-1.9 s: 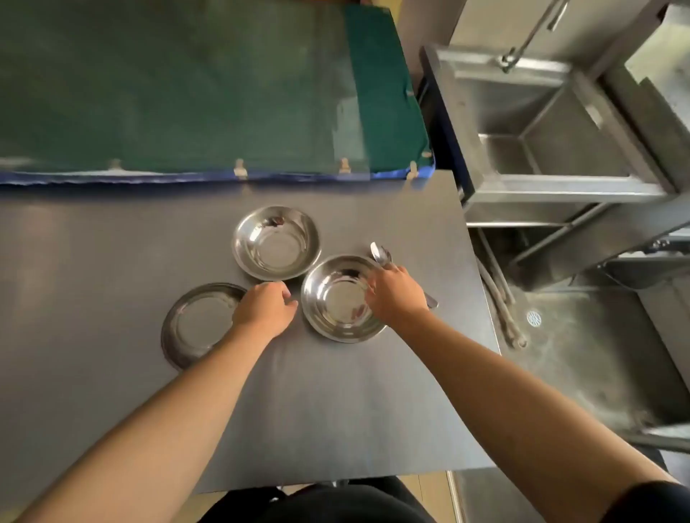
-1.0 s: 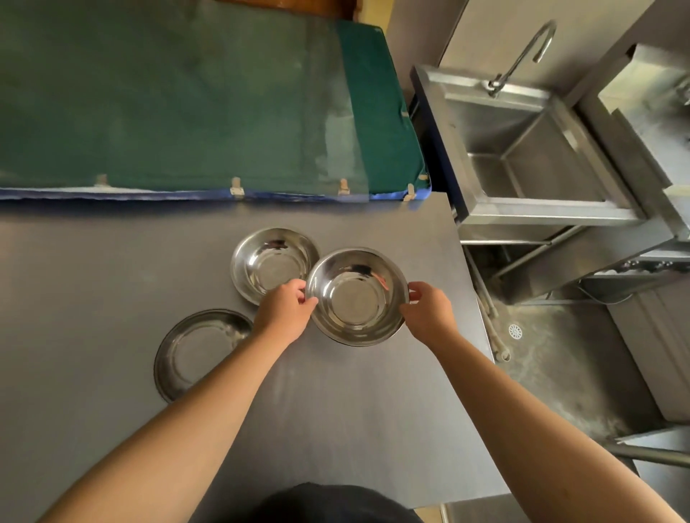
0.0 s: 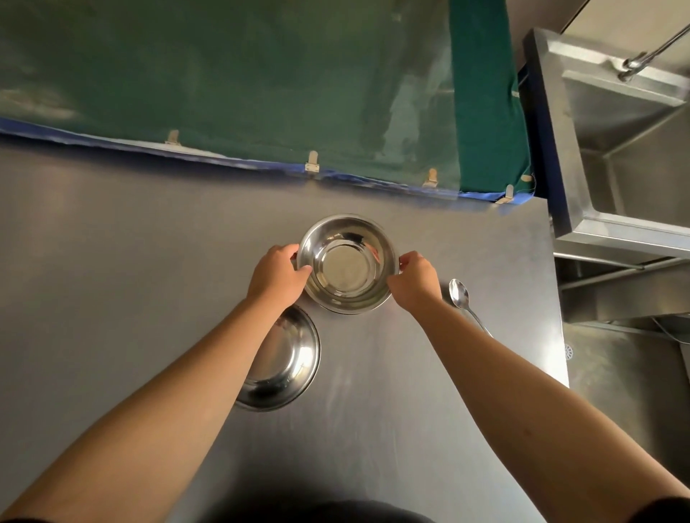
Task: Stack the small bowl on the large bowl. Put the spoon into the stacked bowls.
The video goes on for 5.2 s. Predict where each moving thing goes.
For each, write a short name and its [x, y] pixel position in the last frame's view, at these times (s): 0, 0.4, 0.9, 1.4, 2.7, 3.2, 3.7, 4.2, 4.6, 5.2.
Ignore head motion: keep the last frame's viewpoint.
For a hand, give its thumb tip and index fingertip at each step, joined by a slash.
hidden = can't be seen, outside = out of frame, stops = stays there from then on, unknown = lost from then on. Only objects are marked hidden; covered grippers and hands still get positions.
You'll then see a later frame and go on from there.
shiny steel bowl: [346, 264] [346, 268] [324, 315] [324, 315] [324, 315] hidden hidden hidden hidden hidden
shiny steel bowl: hidden hidden hidden hidden hidden hidden hidden [343, 309] [359, 333] [397, 387]
shiny steel bowl: [276, 356] [276, 356] [260, 365] [250, 374] [275, 283] [344, 275] [351, 265] [351, 263] [373, 290] [426, 350]
left hand: [307, 265]/[301, 248] [299, 273]/[290, 257] [249, 325]/[227, 308] [237, 345]/[222, 334] [225, 285]/[226, 272] [294, 276]/[289, 264] [302, 272]/[306, 272] [308, 255]/[301, 236] [322, 278]/[327, 262] [367, 334]/[374, 314]
right hand: [400, 280]/[401, 261] [392, 278]/[401, 262] [317, 334]/[334, 320] [287, 362]/[312, 350] [331, 299]/[351, 261] [390, 290]/[393, 279] [392, 279]/[399, 265] [395, 272]/[397, 259] [417, 303]/[411, 288] [462, 349]/[461, 345]

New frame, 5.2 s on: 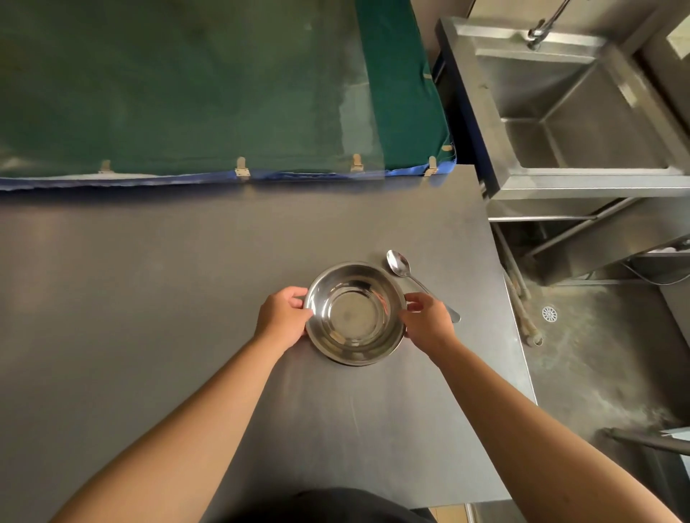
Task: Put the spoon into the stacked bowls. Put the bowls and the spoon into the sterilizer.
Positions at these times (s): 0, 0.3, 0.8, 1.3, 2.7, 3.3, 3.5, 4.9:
metal spoon: [417, 284] [417, 284] [410, 279] [424, 285] [375, 337] [375, 337] [379, 333] hidden
left hand: [307, 312]/[311, 293] [312, 320]/[311, 301] [314, 328]/[305, 303] [327, 348]/[307, 318] [317, 329]/[296, 305] [308, 318]/[307, 298] [311, 305]/[312, 284] unknown
right hand: [398, 311]/[396, 306] [412, 306]/[410, 299] [423, 285]/[421, 281] [436, 293]/[436, 296] [416, 318]/[409, 307] [412, 327]/[404, 314] [420, 329]/[415, 315] unknown

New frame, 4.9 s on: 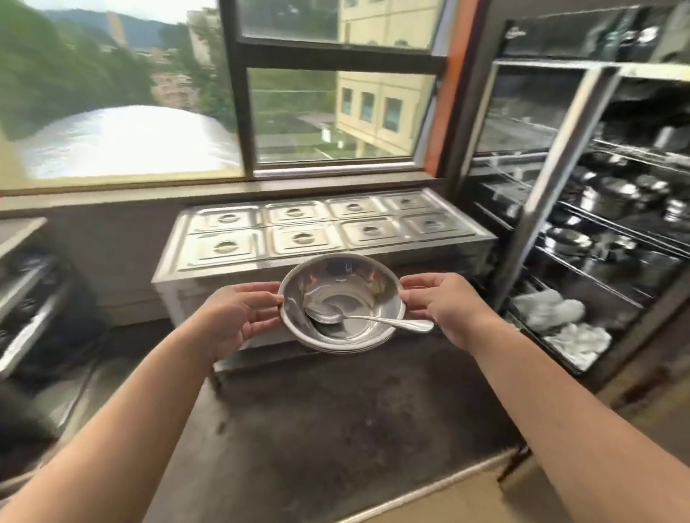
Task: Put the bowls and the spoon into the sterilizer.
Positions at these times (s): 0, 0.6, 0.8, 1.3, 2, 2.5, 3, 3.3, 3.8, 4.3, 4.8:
shiny steel bowl: [341, 349] [488, 277] [500, 251] [535, 222] hidden hidden hidden hidden hidden hidden hidden
shiny steel bowl: [341, 302] [501, 250] [516, 229] [549, 207] [618, 189] [651, 204] [664, 220] [668, 228] [674, 230] stops
metal spoon: [367, 318] [514, 270] [528, 248] [557, 221] [623, 200] [651, 212] [665, 229] [669, 236] stops
left hand: [278, 307]/[286, 293] [458, 233]/[466, 230] [478, 212]/[485, 209] [519, 193]/[523, 192] [591, 175]/[596, 175] [630, 189]/[634, 190] [647, 202]/[647, 208] [656, 209]/[651, 218] [658, 213]/[657, 214] [606, 233]/[618, 224] [595, 234]/[615, 221]
right hand: [398, 299]/[397, 289] [546, 263]/[550, 257] [558, 239]/[564, 235] [583, 212]/[588, 211] [649, 189]/[649, 189] [674, 209]/[682, 212] [687, 225]/[686, 230] [688, 231]/outside outside [675, 230]/[681, 228] [684, 232]/[683, 236]

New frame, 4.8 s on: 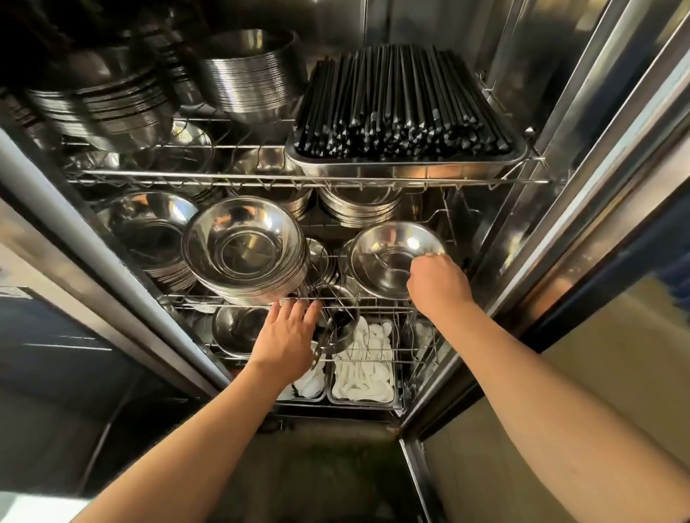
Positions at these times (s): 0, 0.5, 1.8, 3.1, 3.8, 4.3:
shiny steel bowl: [395, 260] [395, 260] [395, 260] [396, 260] [385, 263] [367, 265]
metal spoon: [397, 269] [362, 348] [335, 346] hidden hidden hidden
left hand: [312, 343]/[315, 294] [311, 336]/[314, 293] [317, 339]/[315, 292] [395, 307]/[380, 242] [386, 304]/[364, 250] [366, 307]/[344, 255]
right hand: [422, 273]/[420, 273] [377, 359]/[376, 364] [344, 339]/[350, 345] [407, 305]/[425, 241] [394, 307]/[428, 246] [378, 310]/[408, 249]

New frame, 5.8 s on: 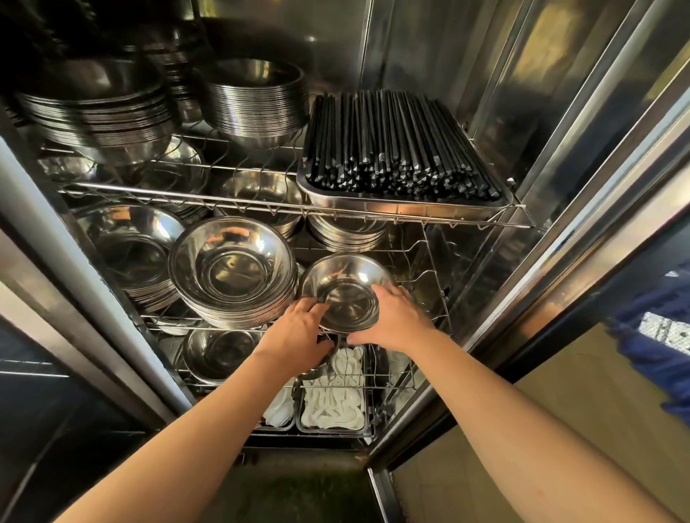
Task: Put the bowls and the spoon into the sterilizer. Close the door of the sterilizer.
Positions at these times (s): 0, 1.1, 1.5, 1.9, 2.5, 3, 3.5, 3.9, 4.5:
glass sterilizer door with steel frame: [598, 383] outside hidden hidden hidden hidden hidden [66, 490] [161, 311]
left hand: [331, 341]/[325, 300] outside unknown
right hand: [344, 342]/[370, 286] outside unknown

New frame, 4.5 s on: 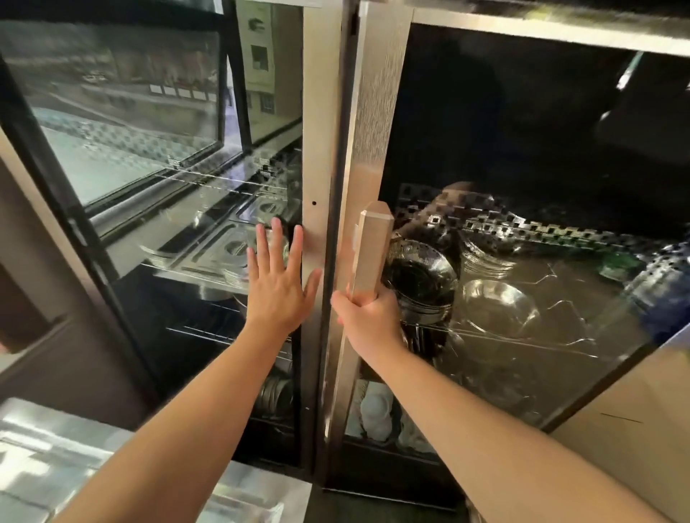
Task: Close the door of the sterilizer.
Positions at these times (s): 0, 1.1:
right hand: [332, 295]/[332, 299] [341, 267]/[335, 264]

